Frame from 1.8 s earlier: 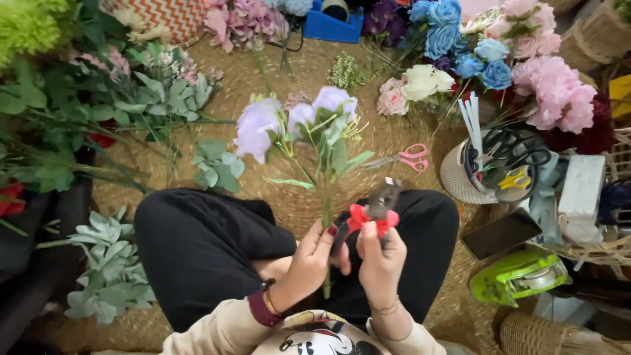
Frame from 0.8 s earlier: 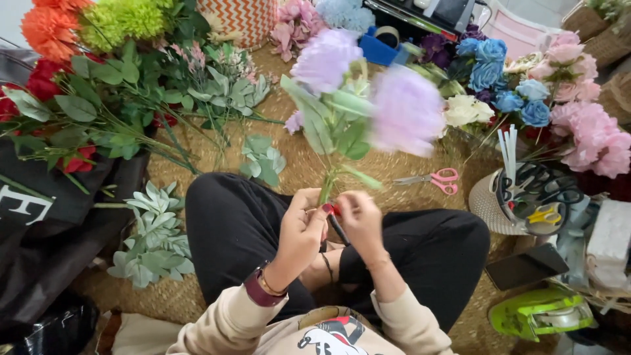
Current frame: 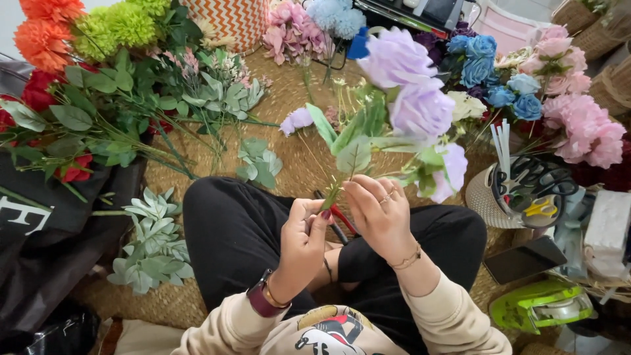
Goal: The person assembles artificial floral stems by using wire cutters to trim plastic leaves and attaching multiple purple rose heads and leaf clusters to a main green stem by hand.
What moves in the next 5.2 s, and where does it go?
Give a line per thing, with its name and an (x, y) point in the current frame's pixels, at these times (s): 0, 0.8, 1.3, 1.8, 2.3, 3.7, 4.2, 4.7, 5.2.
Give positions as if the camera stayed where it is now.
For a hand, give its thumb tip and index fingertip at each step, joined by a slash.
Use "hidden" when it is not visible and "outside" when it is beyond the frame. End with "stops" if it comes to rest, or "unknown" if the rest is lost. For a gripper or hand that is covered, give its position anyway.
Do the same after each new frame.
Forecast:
red-handled wire cutters: (338, 219) (338, 219) (338, 219) (330, 208) (335, 199) (371, 198) (333, 171) (333, 186) (332, 186)
main green stem of the purple rose bunch: (360, 153) (320, 127) (335, 141) (304, 132) (299, 127) (374, 159) (345, 194) (327, 216) (329, 203)
left hand: (323, 211)/(326, 205) (291, 179)/(289, 176) (300, 180)/(303, 173) (291, 173)/(291, 161) (285, 170)/(287, 155) (316, 183)/(326, 180) (328, 183)/(326, 181) (321, 200)/(324, 194) (309, 205)/(319, 198)
right hand: (347, 191)/(343, 183) (336, 218)/(339, 217) (371, 178)/(368, 176) (329, 232)/(341, 208) (328, 234)/(331, 206) (379, 233)/(332, 214) (337, 202)/(332, 194) (322, 201)/(324, 195) (325, 199)/(323, 193)

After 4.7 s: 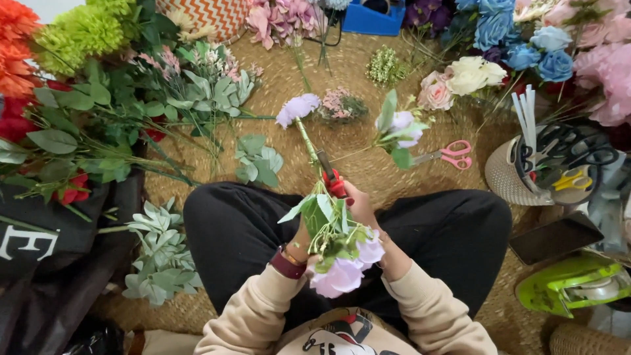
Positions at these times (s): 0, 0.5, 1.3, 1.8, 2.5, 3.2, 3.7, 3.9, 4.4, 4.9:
red-handled wire cutters: (333, 180) (334, 178) (348, 172) (349, 178) (348, 196) (347, 186) stops
main green stem of the purple rose bunch: (330, 212) (332, 196) (319, 135) (330, 148) (314, 123) (317, 116) (340, 125) (305, 141) (310, 135) (310, 133)
left hand: (322, 196)/(325, 189) (311, 201)/(321, 192) (324, 180)/(325, 185) (341, 178)/(345, 182) (307, 163)/(319, 181) (308, 165)/(312, 181) (317, 164)/(321, 185) (302, 156)/(311, 174) (309, 153)/(319, 171) (309, 157)/(320, 160)
right hand: (325, 195)/(326, 188) (329, 190)/(327, 183) (340, 188)/(344, 197) (349, 179)/(352, 173) (349, 194)/(348, 185) (336, 138)/(338, 127) (350, 139)/(349, 137) (344, 170)/(333, 161) (376, 168)/(371, 161) (368, 189)/(368, 171)

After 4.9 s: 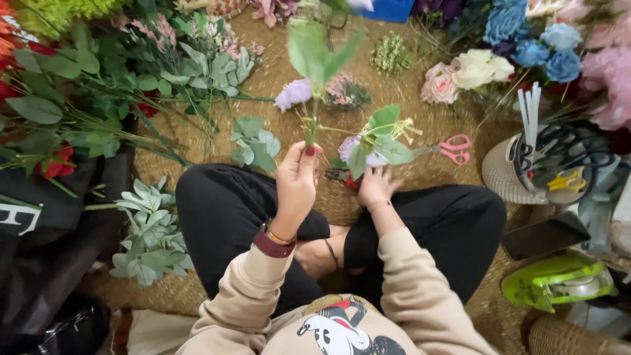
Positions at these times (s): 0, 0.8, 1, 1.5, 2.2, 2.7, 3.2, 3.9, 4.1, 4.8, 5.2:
red-handled wire cutters: (348, 179) (351, 207) (355, 208) (361, 209) (374, 204) (336, 190) (332, 179) (340, 198) (358, 185) (354, 187) (344, 203)
main green stem of the purple rose bunch: (312, 123) (321, 129) (343, 144) (351, 147) (370, 160) (309, 204) (333, 197) (343, 200) (348, 163) (332, 172) (332, 166)
left hand: (309, 149)/(321, 152) (309, 160)/(322, 159) (322, 165)/(334, 161) (321, 168)/(335, 167) (329, 175)/(338, 173) (349, 204)/(342, 179) (344, 204)/(344, 191) (324, 181)/(316, 179) (324, 179)/(317, 185) (340, 188)/(345, 201) (319, 182)/(326, 191)
right hand: (364, 182)/(365, 165) (340, 240)/(327, 226) (344, 237)/(339, 233) (354, 241)/(332, 241) (375, 233)/(352, 231) (326, 219)/(338, 185) (331, 199)/(328, 191) (399, 230)/(418, 223) (358, 203)/(359, 204) (360, 203)/(357, 196) (353, 207)/(353, 203)

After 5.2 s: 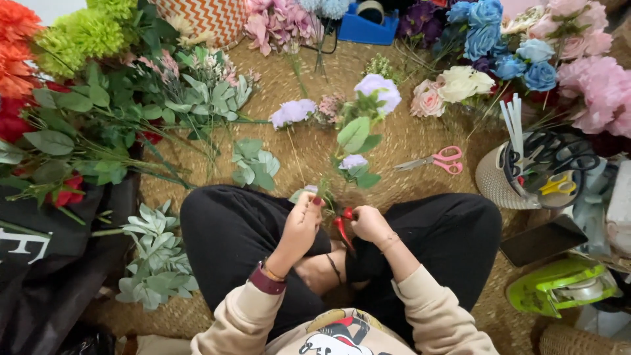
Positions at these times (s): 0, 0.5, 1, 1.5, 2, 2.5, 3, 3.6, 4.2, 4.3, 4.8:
red-handled wire cutters: (343, 219) (344, 224) (344, 224) (344, 224) (344, 224) (344, 224) (375, 211) (363, 234) (369, 230) (369, 227) (365, 248)
main green stem of the purple rose bunch: (327, 182) (334, 187) (337, 196) (313, 172) (299, 166) (289, 162) (280, 161) (325, 186) (328, 186) (330, 186) (283, 172)
left hand: (316, 198)/(323, 207) (318, 205)/(325, 226) (324, 211)/(323, 218) (302, 188)/(302, 194) (291, 185)/(287, 189) (279, 180)/(282, 180) (273, 180)/(284, 177) (316, 204)/(325, 194) (320, 205)/(331, 196) (322, 203)/(331, 195) (283, 193)/(298, 194)
right hand: (352, 222)/(351, 218) (353, 177)/(344, 166) (364, 202)/(366, 202) (346, 214)/(346, 210) (372, 180)/(372, 180) (353, 204)/(362, 195) (372, 234)/(383, 218) (371, 265)/(345, 246) (367, 251)/(339, 219) (365, 248)/(337, 222) (368, 240)/(345, 237)

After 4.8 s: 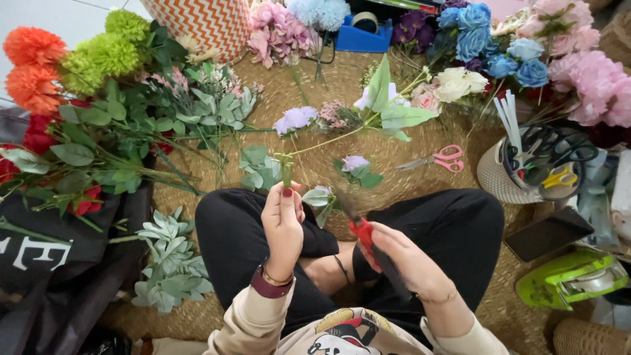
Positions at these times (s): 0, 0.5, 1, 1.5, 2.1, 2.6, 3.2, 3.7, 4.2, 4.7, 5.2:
red-handled wire cutters: (365, 235) (387, 246) (375, 239) (382, 252) (387, 261) (391, 252) (357, 213) (334, 211) (333, 207) (362, 200) (358, 200)
main green stem of the purple rose bunch: (287, 171) (345, 207) (328, 208) (332, 229) (343, 247) (348, 239) (311, 182) (306, 186) (299, 190) (311, 207) (5, 239)
purple rose sprig with green leaf: hidden hidden hidden hidden hidden hidden hidden hidden hidden (415, 135) (380, 154)
left hand: (288, 190)/(302, 191) (347, 224)/(351, 232) (336, 221)/(343, 232) (321, 238)/(319, 252) (333, 248)/(328, 260) (338, 240)/(315, 255) (360, 252)/(347, 206) (353, 227)/(346, 208) (349, 216)/(339, 218) (310, 209)/(302, 213) (61, 217)/outside
right hand: (370, 232)/(349, 231) (383, 255)/(361, 261) (366, 249)/(346, 227) (378, 276)/(366, 264) (393, 287)/(374, 273) (418, 284)/(400, 288) (350, 230)/(345, 210) (331, 226)/(335, 229) (337, 220)/(337, 231) (367, 218)/(370, 221) (364, 215)/(370, 224)

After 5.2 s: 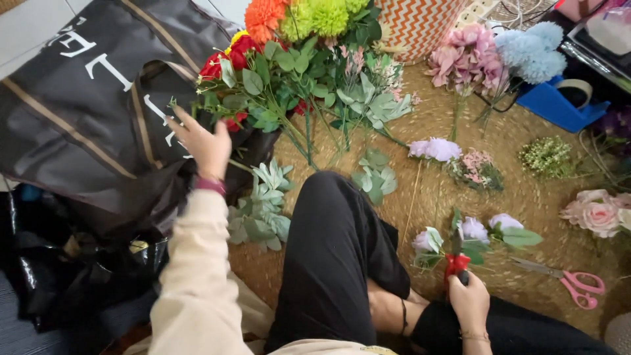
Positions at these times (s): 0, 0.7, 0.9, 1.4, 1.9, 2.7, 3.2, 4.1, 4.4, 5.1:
red-handled wire cutters: (457, 260) (451, 264) (446, 269) (563, 305) (544, 283) (546, 265) (560, 265) stops
purple rose sprig with pale leaf: (428, 243) (428, 243) (428, 243) (437, 241) (426, 240) (431, 240) (437, 229) (429, 234) (426, 233) (420, 233)
left hand: (220, 121)/(173, 108) (432, 277)/(434, 269) (439, 288)/(431, 285) (426, 254)/(422, 246) (413, 256)/(408, 251) (422, 257)/(411, 253) (414, 244)/(419, 245) (417, 255)/(406, 256) (415, 256)/(405, 254) (412, 258)/(399, 255)
right hand: (453, 277)/(453, 290) (451, 267)/(458, 263) (444, 274)/(448, 271) (584, 313)/(570, 310) (565, 285)/(559, 288) (552, 274)/(566, 277) outside outside outside outside

